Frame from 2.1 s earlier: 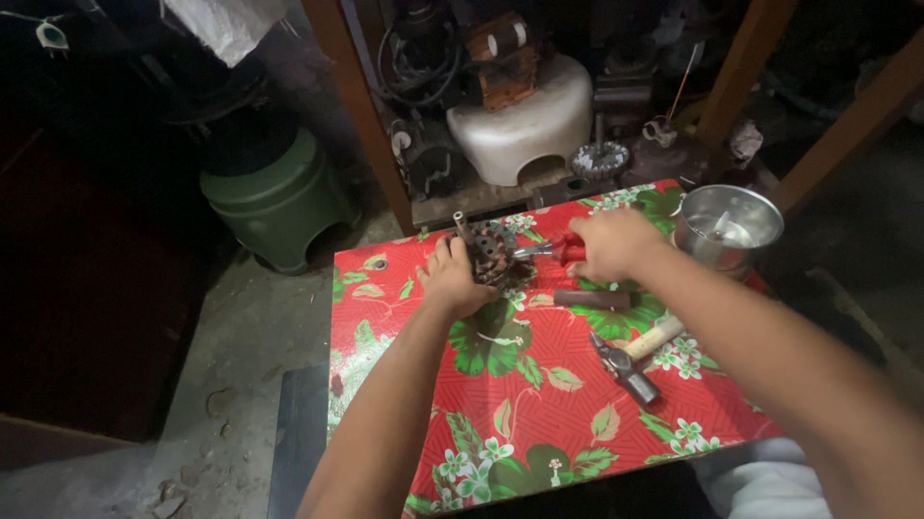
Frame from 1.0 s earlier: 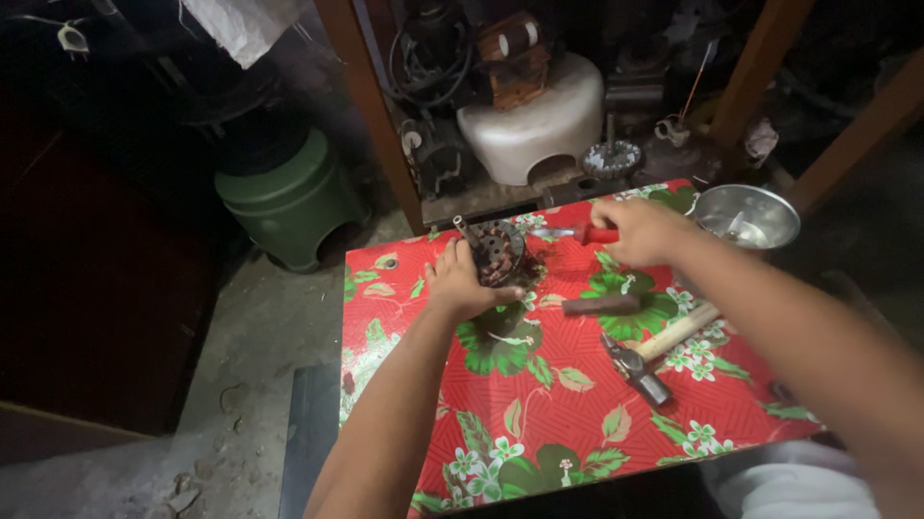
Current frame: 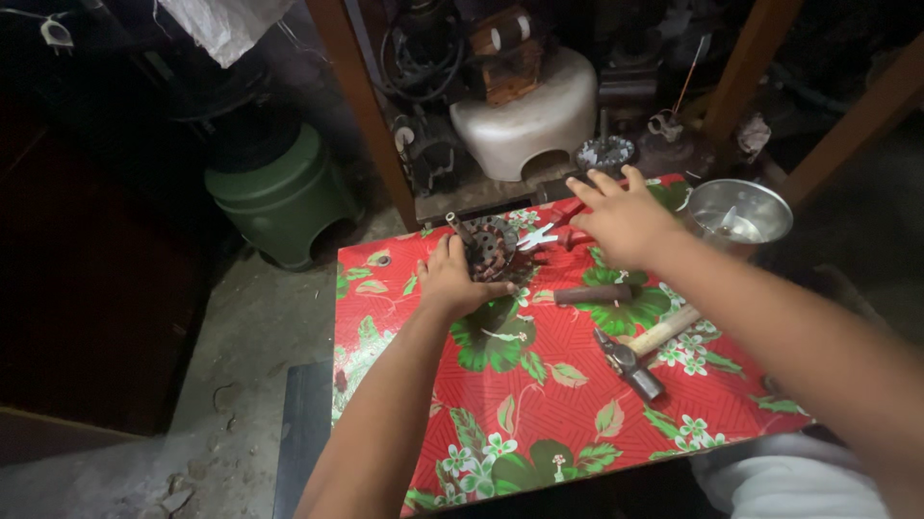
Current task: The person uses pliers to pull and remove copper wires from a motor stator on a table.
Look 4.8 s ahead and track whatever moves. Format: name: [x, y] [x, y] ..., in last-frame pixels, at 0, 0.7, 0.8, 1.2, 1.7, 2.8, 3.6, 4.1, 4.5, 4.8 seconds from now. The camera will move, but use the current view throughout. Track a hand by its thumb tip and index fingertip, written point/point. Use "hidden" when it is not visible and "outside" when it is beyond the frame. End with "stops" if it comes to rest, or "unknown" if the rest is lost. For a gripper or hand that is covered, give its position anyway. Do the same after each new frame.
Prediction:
red-handled pliers: [554, 236] [547, 242] [545, 246] [548, 245] [551, 248] [553, 247] [559, 256] stops
right hand: [613, 257]/[579, 226] [589, 253]/[577, 234] [590, 257]/[583, 237] [595, 263]/[582, 243] [604, 262]/[585, 246] [580, 266]/[586, 226] [579, 275]/[591, 252] [596, 254]/[572, 233] [588, 264]/[576, 249] [591, 262]/[573, 229]

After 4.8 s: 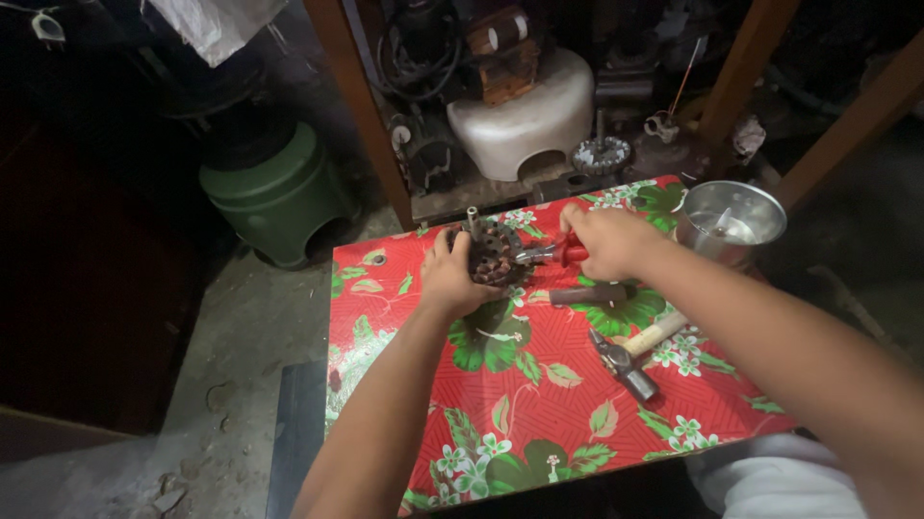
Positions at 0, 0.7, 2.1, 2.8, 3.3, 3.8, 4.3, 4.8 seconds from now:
left hand: [503, 294]/[468, 235] [500, 297]/[466, 235] [499, 296]/[465, 237] [500, 306]/[474, 232] [507, 307]/[476, 232] [518, 272]/[465, 228] [512, 258]/[472, 229] [511, 256]/[472, 228]
right hand: [589, 262]/[571, 230] [595, 255]/[580, 245] [571, 275]/[583, 232] [597, 274]/[579, 258] [599, 269]/[573, 245] [591, 261]/[571, 241] [596, 256]/[584, 249] [601, 258]/[582, 249]

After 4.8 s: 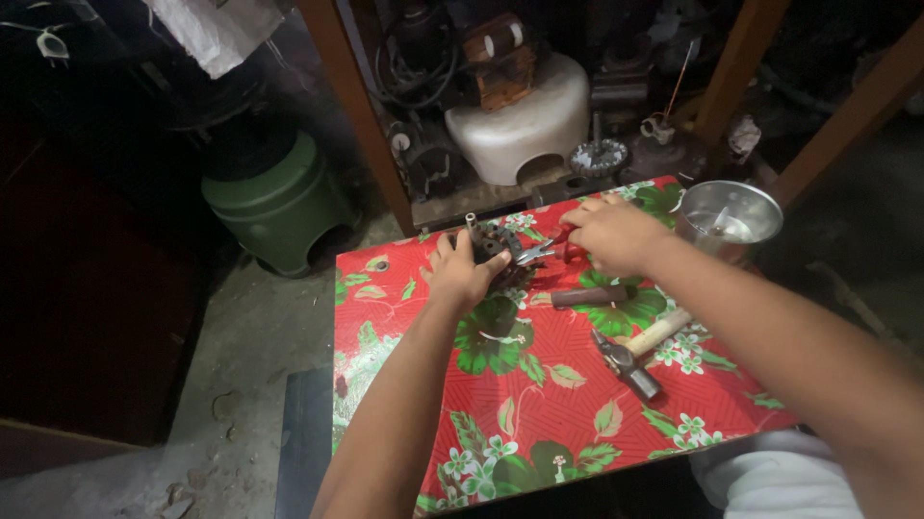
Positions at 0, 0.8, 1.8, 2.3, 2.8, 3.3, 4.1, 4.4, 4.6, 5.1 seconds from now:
right hand: [598, 257]/[579, 249] [575, 276]/[586, 238] [594, 256]/[573, 226] [597, 257]/[577, 244] [595, 269]/[582, 251] [587, 261]/[567, 224] [569, 282]/[573, 235] [592, 262]/[572, 238] [593, 263]/[569, 232] [586, 271]/[571, 255]

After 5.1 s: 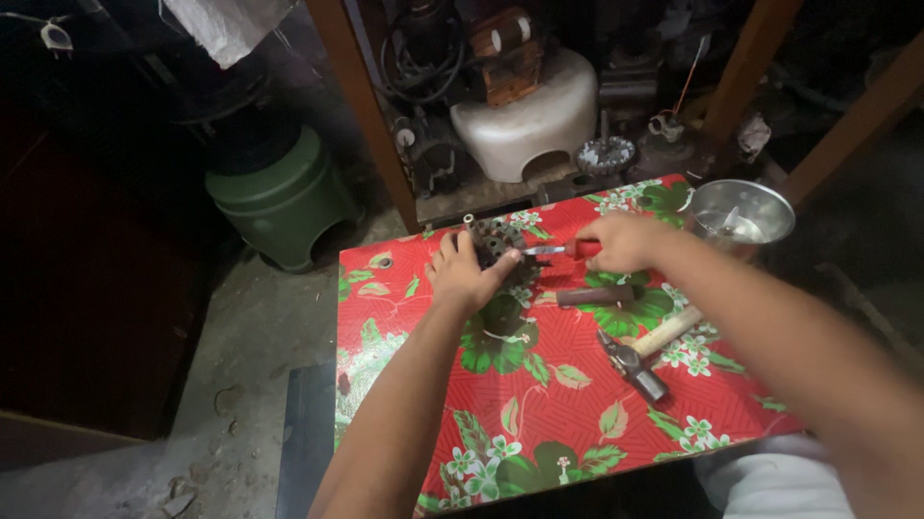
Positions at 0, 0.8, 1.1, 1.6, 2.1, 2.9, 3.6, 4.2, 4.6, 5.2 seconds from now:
red-handled pliers: [566, 249] [582, 238] [585, 219] [555, 248] [555, 249] [559, 251] [563, 258] [559, 247] stops
left hand: [516, 256]/[466, 233] [504, 247]/[466, 228] [513, 257]/[464, 231] [513, 255]/[475, 233] [515, 253]/[472, 231] [516, 255]/[474, 233] [520, 256]/[481, 237] [529, 293]/[464, 236] stops
right hand: [592, 270]/[577, 254] [630, 247]/[622, 235] [627, 236]/[614, 218] [603, 256]/[594, 248] [588, 248]/[586, 242] [579, 283]/[583, 233] [586, 276]/[581, 254] [598, 253]/[585, 234] [603, 245]/[589, 239] [592, 251]/[581, 213]

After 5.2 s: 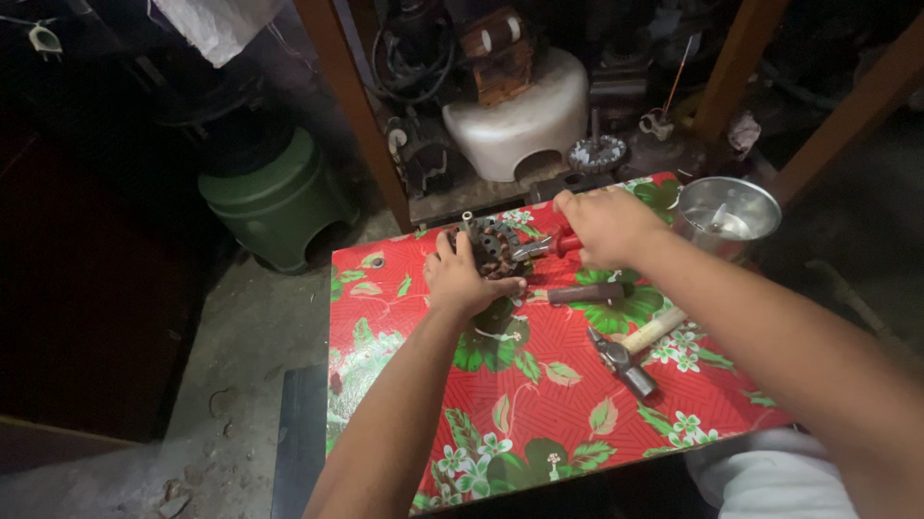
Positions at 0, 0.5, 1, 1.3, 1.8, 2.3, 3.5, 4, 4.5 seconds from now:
red-handled pliers: [550, 244] [550, 247] [551, 255] [543, 257] [575, 231] [571, 223] [546, 244] [544, 247] [550, 251]
left hand: [523, 289]/[462, 232] [521, 291]/[465, 233] [521, 297]/[466, 236] [521, 295]/[460, 231] [516, 266]/[462, 231] [501, 258]/[464, 232] [503, 255]/[462, 232] [506, 259]/[461, 234] [517, 297]/[458, 233]
right hand: [584, 249]/[573, 212] [569, 274]/[586, 242] [579, 276]/[577, 253] [568, 279]/[565, 262] [608, 248]/[604, 238] [619, 240]/[608, 229] [589, 239]/[575, 231] [588, 254]/[568, 217] [591, 257]/[567, 227]

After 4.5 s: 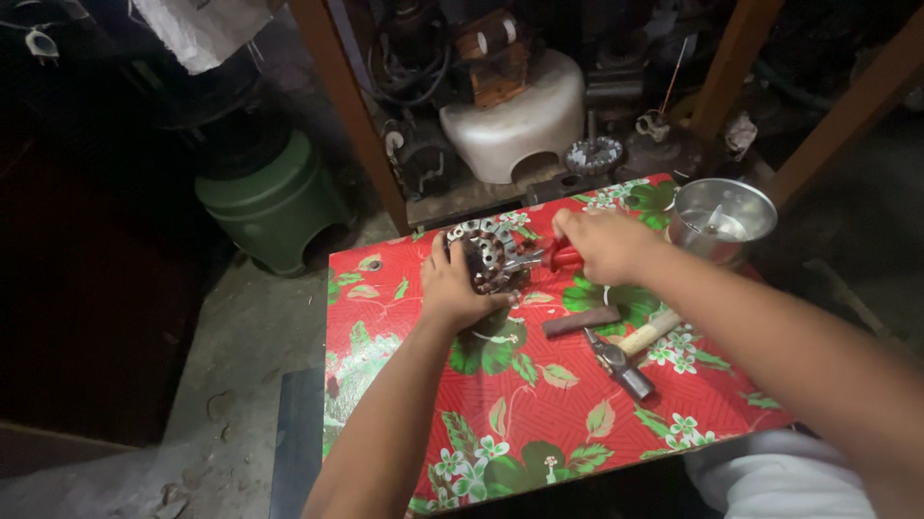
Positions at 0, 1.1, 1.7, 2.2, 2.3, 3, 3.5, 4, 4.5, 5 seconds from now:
red-handled pliers: [544, 257] [539, 252] [539, 252] [548, 261] [550, 265] [541, 255] [542, 254] [539, 254] [537, 261] [555, 234]
left hand: [512, 303]/[453, 239] [511, 303]/[451, 238] [510, 304]/[452, 238] [508, 306]/[470, 236] [509, 308]/[471, 239] [509, 306]/[459, 236] [511, 310]/[458, 235] [511, 308]/[454, 233] [508, 311]/[458, 235] [513, 303]/[446, 236]
right hand: [586, 262]/[561, 233] [579, 263]/[555, 216] [576, 267]/[571, 230] [581, 279]/[579, 255] [583, 286]/[576, 261] [577, 266]/[561, 236] [567, 276]/[568, 238] [574, 272]/[558, 235] [570, 276]/[564, 258] [583, 252]/[575, 234]

